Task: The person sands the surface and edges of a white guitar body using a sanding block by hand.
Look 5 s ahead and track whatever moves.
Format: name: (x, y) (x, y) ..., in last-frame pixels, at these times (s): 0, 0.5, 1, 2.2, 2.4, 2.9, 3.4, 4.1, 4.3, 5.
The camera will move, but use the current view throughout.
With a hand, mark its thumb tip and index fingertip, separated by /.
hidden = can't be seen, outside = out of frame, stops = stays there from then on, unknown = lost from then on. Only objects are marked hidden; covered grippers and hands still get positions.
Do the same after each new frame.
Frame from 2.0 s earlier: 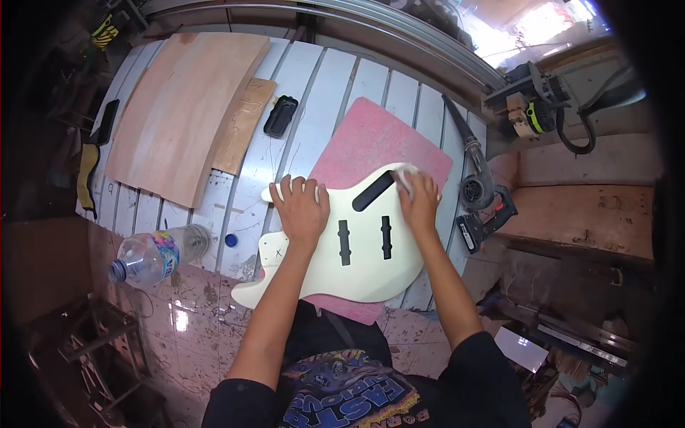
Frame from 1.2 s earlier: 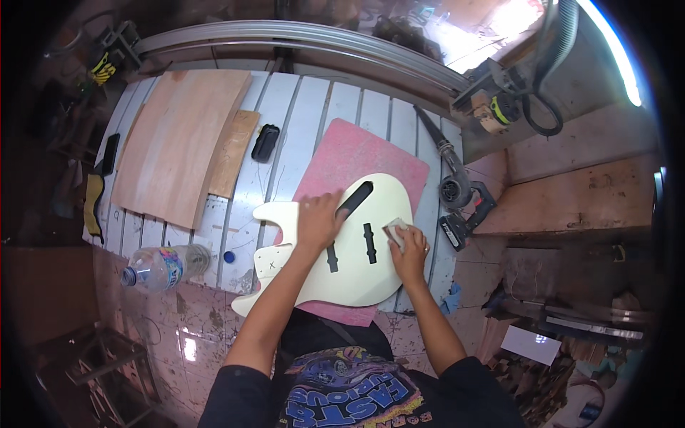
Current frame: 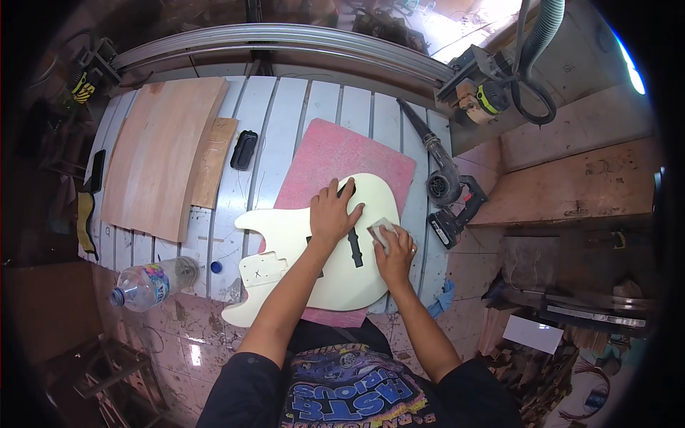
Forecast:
sanding block with sandpaper: (382, 233) (372, 192) (373, 190) (357, 177) (368, 169) (339, 196) (358, 174) (328, 205) (378, 180) (363, 204)
left hand: (361, 207)/(351, 180) (329, 213)/(332, 188) (329, 211)/(326, 193) (329, 211)/(323, 199) (330, 210)/(325, 198) (329, 211)/(320, 205) (272, 205)/(269, 206) stops
right hand: (377, 242)/(383, 227) (368, 207)/(370, 190) (370, 200)/(372, 183) (348, 193)/(352, 176) (363, 178)/(369, 162) (338, 208)/(339, 190) (349, 189)/(354, 172) (327, 221)/(323, 203) (373, 192)/(380, 175) (359, 218)/(361, 200)

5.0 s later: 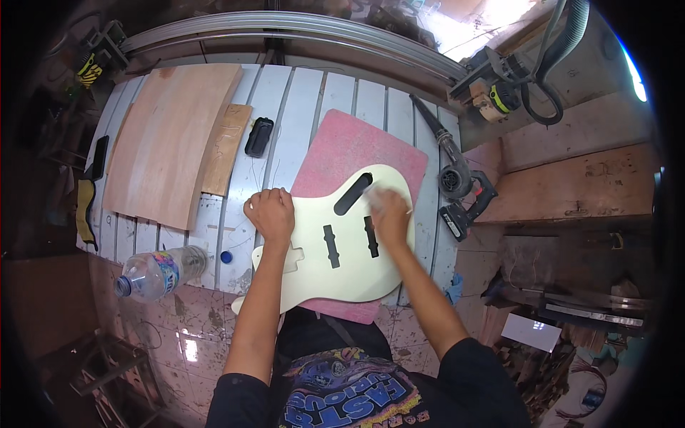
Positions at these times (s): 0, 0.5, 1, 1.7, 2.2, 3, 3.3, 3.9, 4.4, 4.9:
sanding block with sandpaper: (376, 196) (402, 174) (388, 184) (379, 169) (384, 187) (385, 182) (386, 190) (399, 180) (405, 201) (388, 240)
right hand: (372, 209)/(374, 191) (388, 188)/(395, 173) (384, 192)/(389, 176) (375, 177)/(379, 163) (381, 192)/(383, 176) (382, 187)/(385, 172) (382, 198)/(385, 183) (393, 198)/(399, 183) (397, 214)/(403, 198) (386, 256)/(387, 239)

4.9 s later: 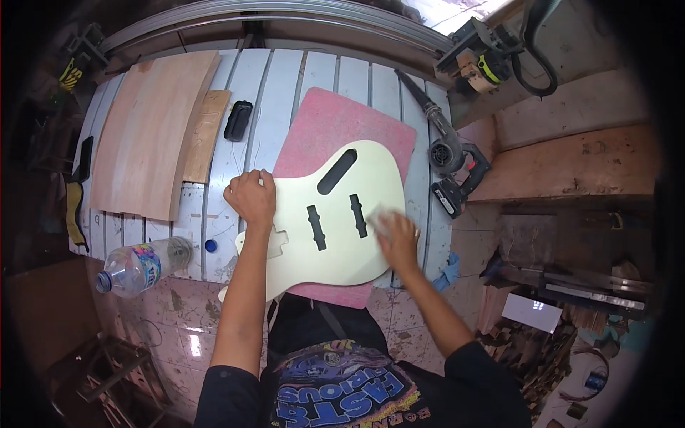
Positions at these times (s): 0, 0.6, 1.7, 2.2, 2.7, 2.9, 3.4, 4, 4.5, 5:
sanding block with sandpaper: (380, 219) (374, 227) (372, 224) (358, 260) (336, 287) (373, 270) (408, 256) (415, 246) (409, 247) (409, 247)
left hand: (263, 171)/(259, 176) (276, 170)/(263, 179) (271, 166)/(261, 171) (268, 169)/(258, 174) (271, 168)/(253, 162) (298, 190)/(269, 171) (392, 243)/(391, 212) (260, 289)/(223, 278) (377, 268)/(359, 233) (279, 259)/(243, 252)
right hand: (379, 237)/(380, 219) (378, 243)/(375, 226) (377, 238)/(375, 222) (359, 275)/(354, 262) (342, 297)/(335, 288) (379, 260)/(366, 255) (423, 246)/(405, 238) (410, 249)/(422, 239) (404, 252)/(416, 240) (403, 252)/(416, 241)

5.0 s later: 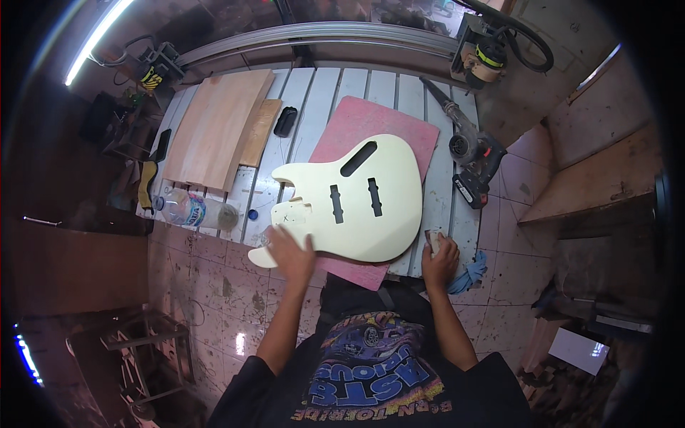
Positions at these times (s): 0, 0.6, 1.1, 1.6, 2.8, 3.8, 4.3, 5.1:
sanding block with sandpaper: (433, 242) (435, 241) (434, 241) (388, 248) (410, 239) (407, 244) (408, 243) (402, 250)
left hand: (308, 237)/(278, 226) (358, 244)/(333, 217) (406, 256)/(406, 226) (339, 209)/(324, 182) unknown
right hand: (428, 246)/(441, 235) (428, 246)/(442, 234) (429, 246)/(442, 234) (382, 259)/(390, 246) (397, 247)/(410, 235) (387, 257)/(400, 245) (395, 253)/(408, 242) (390, 257)/(403, 247)

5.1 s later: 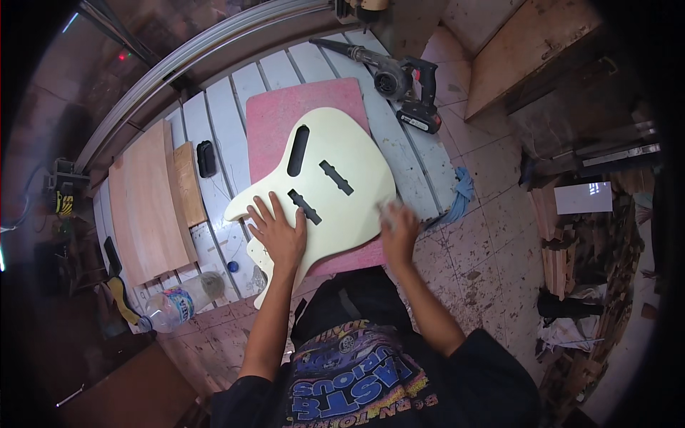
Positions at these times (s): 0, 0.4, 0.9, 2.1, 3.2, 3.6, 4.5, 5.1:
sanding block with sandpaper: (387, 210) (380, 202) (352, 223) (336, 239) (374, 174) (375, 178) (344, 220) (371, 183)
right hand: (381, 222)/(387, 207) (377, 210)/(381, 191) (357, 229)/(349, 209) (347, 244)/(335, 226) (372, 194)/(367, 175) (368, 203)/(362, 185) (356, 227)/(344, 211) (368, 207)/(361, 186)

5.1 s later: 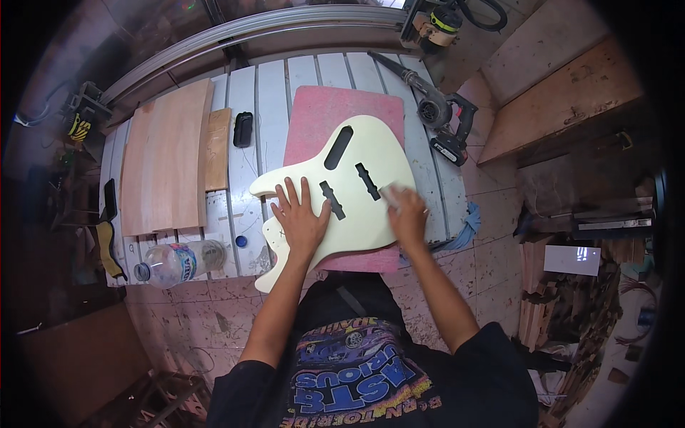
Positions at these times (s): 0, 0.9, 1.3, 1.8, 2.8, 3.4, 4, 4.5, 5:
sanding block with sandpaper: (393, 196) (401, 184) (405, 185) (375, 211) (435, 194) (435, 207) (436, 208) (438, 210) (447, 210)
right hand: (384, 217)/(383, 197) (394, 201)/(397, 181) (395, 205)/(396, 188) (378, 226)/(377, 207) (445, 186)/(430, 176) (448, 197)/(426, 193) (446, 196)/(425, 193) (450, 199)/(429, 195) (459, 200)/(435, 195)

